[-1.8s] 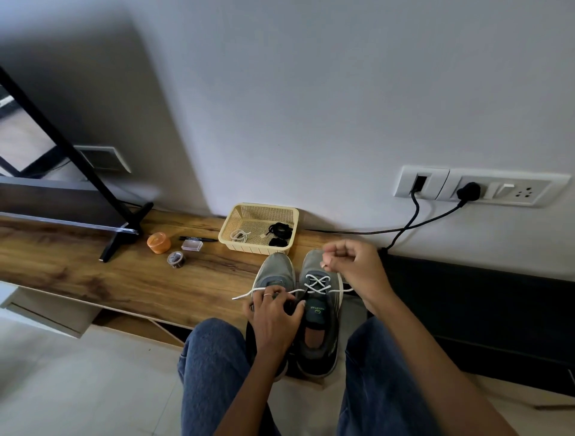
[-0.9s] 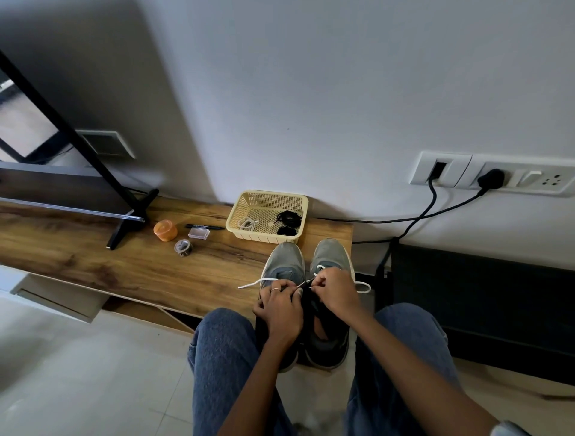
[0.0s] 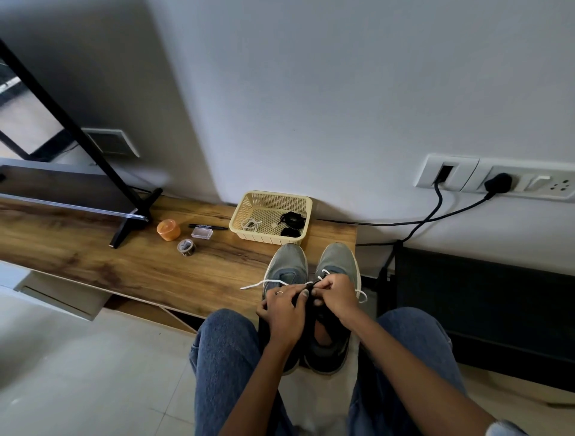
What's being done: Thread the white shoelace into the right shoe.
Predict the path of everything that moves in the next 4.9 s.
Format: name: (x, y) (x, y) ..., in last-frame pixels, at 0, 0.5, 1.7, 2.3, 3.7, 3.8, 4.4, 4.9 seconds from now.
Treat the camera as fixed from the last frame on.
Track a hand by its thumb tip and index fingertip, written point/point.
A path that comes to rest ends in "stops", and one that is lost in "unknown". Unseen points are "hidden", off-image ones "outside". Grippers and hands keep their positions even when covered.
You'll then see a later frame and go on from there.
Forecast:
left hand: (302, 288)/(306, 283) (300, 285)/(304, 285) (287, 282)/(294, 283) (230, 283)/(235, 280) (312, 246)/(316, 252) (321, 265)/(323, 262) (335, 300)/(331, 298) (335, 304)/(334, 302)
right hand: (315, 293)/(313, 294) (327, 289)/(323, 282) (328, 306)/(325, 297) (334, 307)/(337, 300) (339, 303)/(341, 294) (340, 305)/(340, 300) (350, 303)/(345, 296) (349, 302)/(344, 296)

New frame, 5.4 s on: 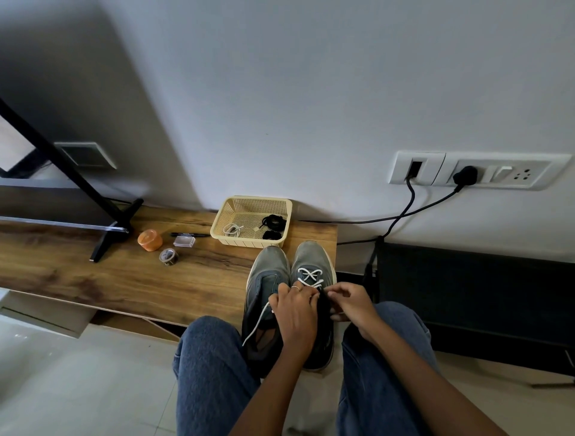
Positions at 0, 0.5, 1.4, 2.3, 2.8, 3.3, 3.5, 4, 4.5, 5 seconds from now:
left hand: (314, 301)/(316, 301) (314, 292)/(314, 301) (306, 311)/(294, 291) (287, 296)/(287, 289) (287, 295)/(288, 289) (287, 296)/(288, 289) (287, 297)/(288, 289) (288, 296)/(290, 290) (287, 297)/(290, 289) (280, 294)/(288, 288)
right hand: (330, 290)/(323, 293) (331, 288)/(328, 292) (376, 235)/(370, 236) (298, 297)/(295, 299) (299, 295)/(297, 299) (300, 299)/(295, 304) (298, 298)/(295, 299) (300, 297)/(304, 295) (298, 301)/(301, 299) (298, 302)/(306, 300)

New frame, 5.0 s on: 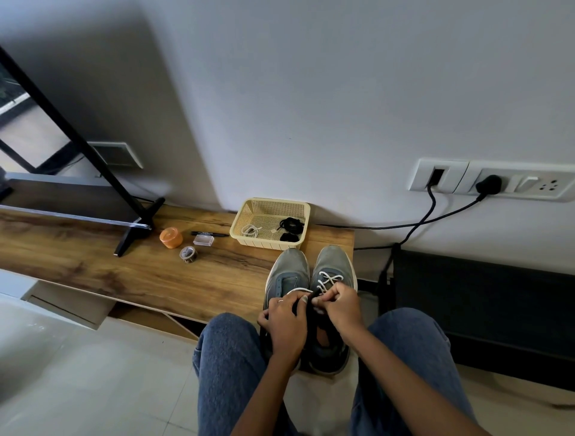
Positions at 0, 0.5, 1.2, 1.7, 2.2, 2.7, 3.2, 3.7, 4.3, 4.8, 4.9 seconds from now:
left hand: (299, 295)/(306, 289) (299, 296)/(308, 290) (299, 289)/(303, 292) (268, 290)/(275, 290) (264, 286)/(266, 284) (291, 286)/(290, 293) (273, 256)/(278, 258) (323, 278)/(325, 271) (320, 270)/(323, 274) (332, 299)/(333, 301) (330, 300)/(333, 305)
right hand: (316, 304)/(324, 302) (325, 298)/(328, 298) (323, 298)/(326, 292) (337, 310)/(348, 293) (336, 310)/(340, 301) (335, 310)/(338, 302) (335, 309)/(340, 303) stops

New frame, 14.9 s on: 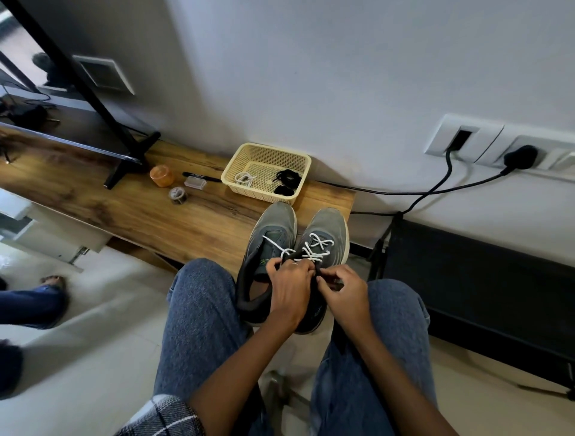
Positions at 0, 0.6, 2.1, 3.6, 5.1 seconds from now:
left hand: (308, 266)/(312, 271) (302, 263)/(312, 268) (308, 262)/(308, 254) (319, 265)/(316, 259) (306, 286)/(304, 257)
right hand: (319, 278)/(321, 273) (318, 292)/(318, 273) (315, 294)/(316, 273) (330, 264)/(327, 268) (339, 237)/(334, 241)

